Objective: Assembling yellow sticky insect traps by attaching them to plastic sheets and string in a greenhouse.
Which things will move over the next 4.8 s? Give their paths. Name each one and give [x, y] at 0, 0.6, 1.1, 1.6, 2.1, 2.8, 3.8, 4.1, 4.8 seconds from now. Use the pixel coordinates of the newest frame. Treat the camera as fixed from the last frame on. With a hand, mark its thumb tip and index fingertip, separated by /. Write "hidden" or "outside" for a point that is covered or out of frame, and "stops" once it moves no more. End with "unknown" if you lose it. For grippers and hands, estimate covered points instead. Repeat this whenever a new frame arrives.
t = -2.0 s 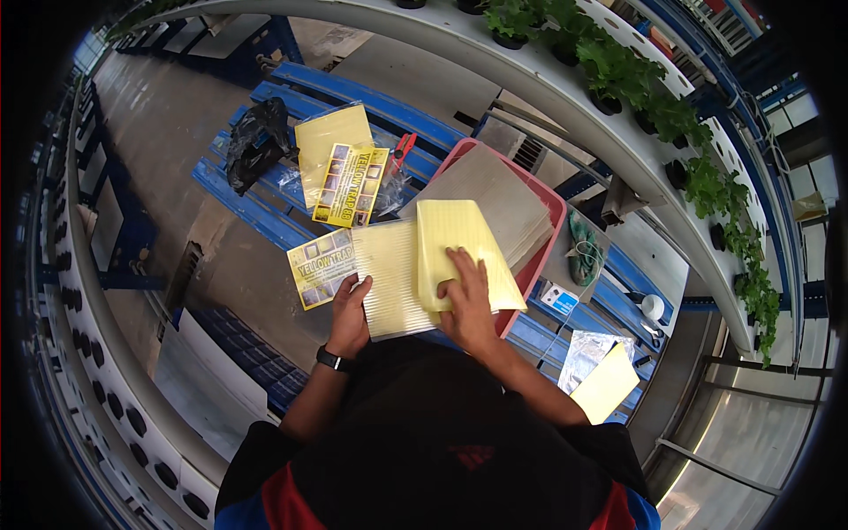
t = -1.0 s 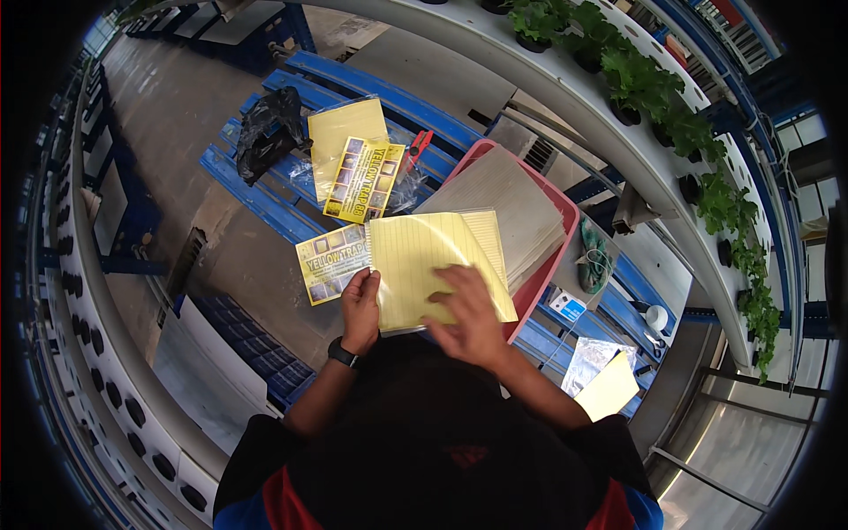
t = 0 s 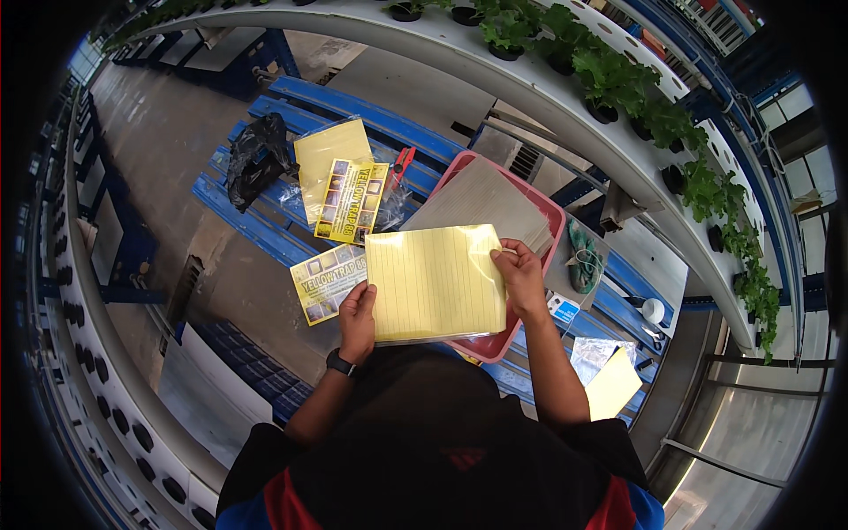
yellow sticky trap on clear plastic sheet: [436, 282] [436, 283] [328, 218] [326, 236] [332, 241] [343, 230] [374, 233] [420, 236] [473, 255]
left hand: [372, 288]/[377, 280] [374, 285]/[380, 276] [247, 255]/[259, 244] [248, 275]/[258, 265] [256, 270]/[268, 261] [264, 249]/[277, 239] [290, 238]/[304, 226] [362, 216]/[369, 199] [425, 225]/[435, 206]
right hand: [494, 252]/[493, 248] [500, 260]/[509, 253] [475, 314]/[475, 307] [448, 323]/[442, 317] [429, 314]/[432, 307] [436, 311]/[438, 313] [510, 295]/[511, 288] [591, 234]/[590, 222] [536, 204]/[539, 178]

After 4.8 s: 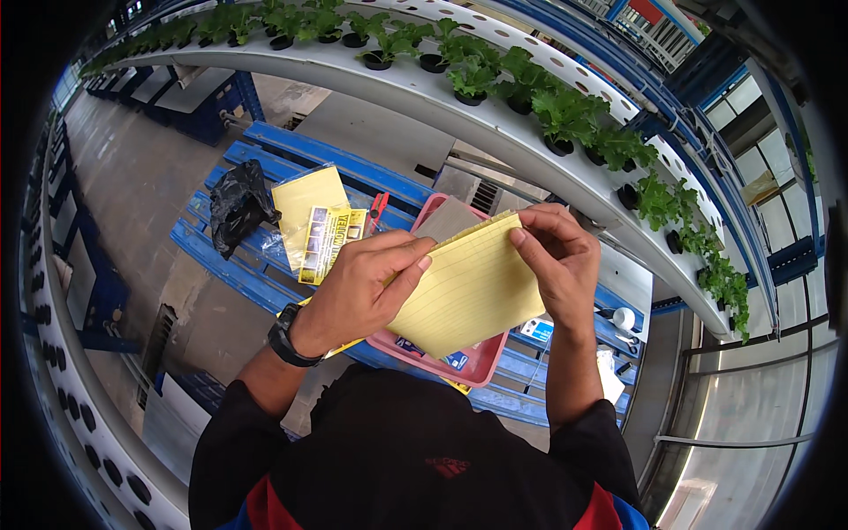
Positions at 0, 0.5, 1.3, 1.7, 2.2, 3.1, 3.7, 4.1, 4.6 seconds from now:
yellow sticky trap on clear plastic sheet: [466, 285] [478, 289] [478, 293] [475, 293] [471, 294] [468, 300] [453, 314] [456, 265] [460, 267]
small metal paper clip: hidden hidden hidden hidden [561, 213] [527, 248] [516, 261] [514, 230] [521, 241]
left hand: [424, 263]/[429, 246] [439, 272]/[450, 251] [442, 276]/[458, 253] [442, 276]/[456, 255] [439, 275]/[454, 254] [444, 281]/[464, 261] [438, 283]/[453, 268] [445, 246]/[460, 230] [458, 248]/[470, 236]
right hand: [515, 237]/[516, 215] [533, 244]/[535, 229] [534, 250]/[539, 235] [530, 255]/[534, 230] [569, 234]/[565, 211] [544, 246]/[540, 232] [530, 262]/[526, 252] [526, 236]/[522, 225] [528, 247]/[527, 237]

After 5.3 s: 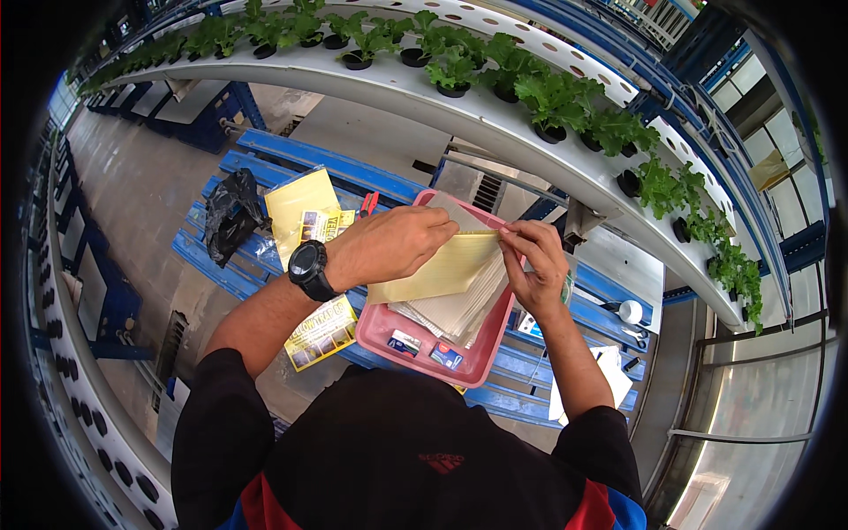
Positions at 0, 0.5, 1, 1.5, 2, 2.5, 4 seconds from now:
yellow sticky trap on clear plastic sheet: [436, 266] [435, 263] [436, 262] [431, 267] [423, 278] [424, 277] [430, 268]
small metal paper clip: [498, 235] [496, 233] [494, 234] [488, 236] [482, 237] [476, 239] [503, 241]
left hand: [436, 245]/[448, 232] [429, 241]/[442, 228] [428, 243]/[442, 228] [432, 247]/[443, 235] [413, 252]/[421, 217] [378, 253]/[376, 227] [368, 241]/[370, 231]
right hand: [504, 242]/[508, 235] [507, 240]/[510, 223] [507, 240]/[507, 230] [482, 249]/[481, 223] [480, 246]/[475, 234] unknown

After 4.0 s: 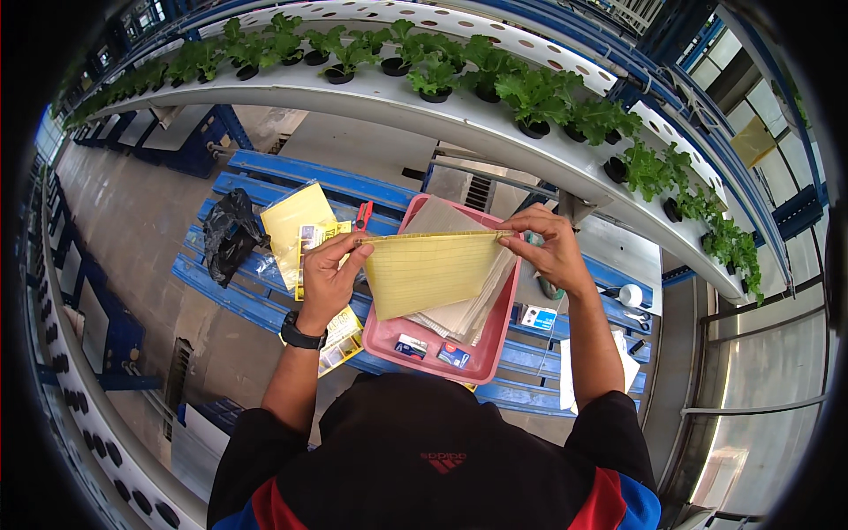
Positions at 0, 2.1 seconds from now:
right hand: [504, 243]/[502, 227] [419, 353]/[419, 348]

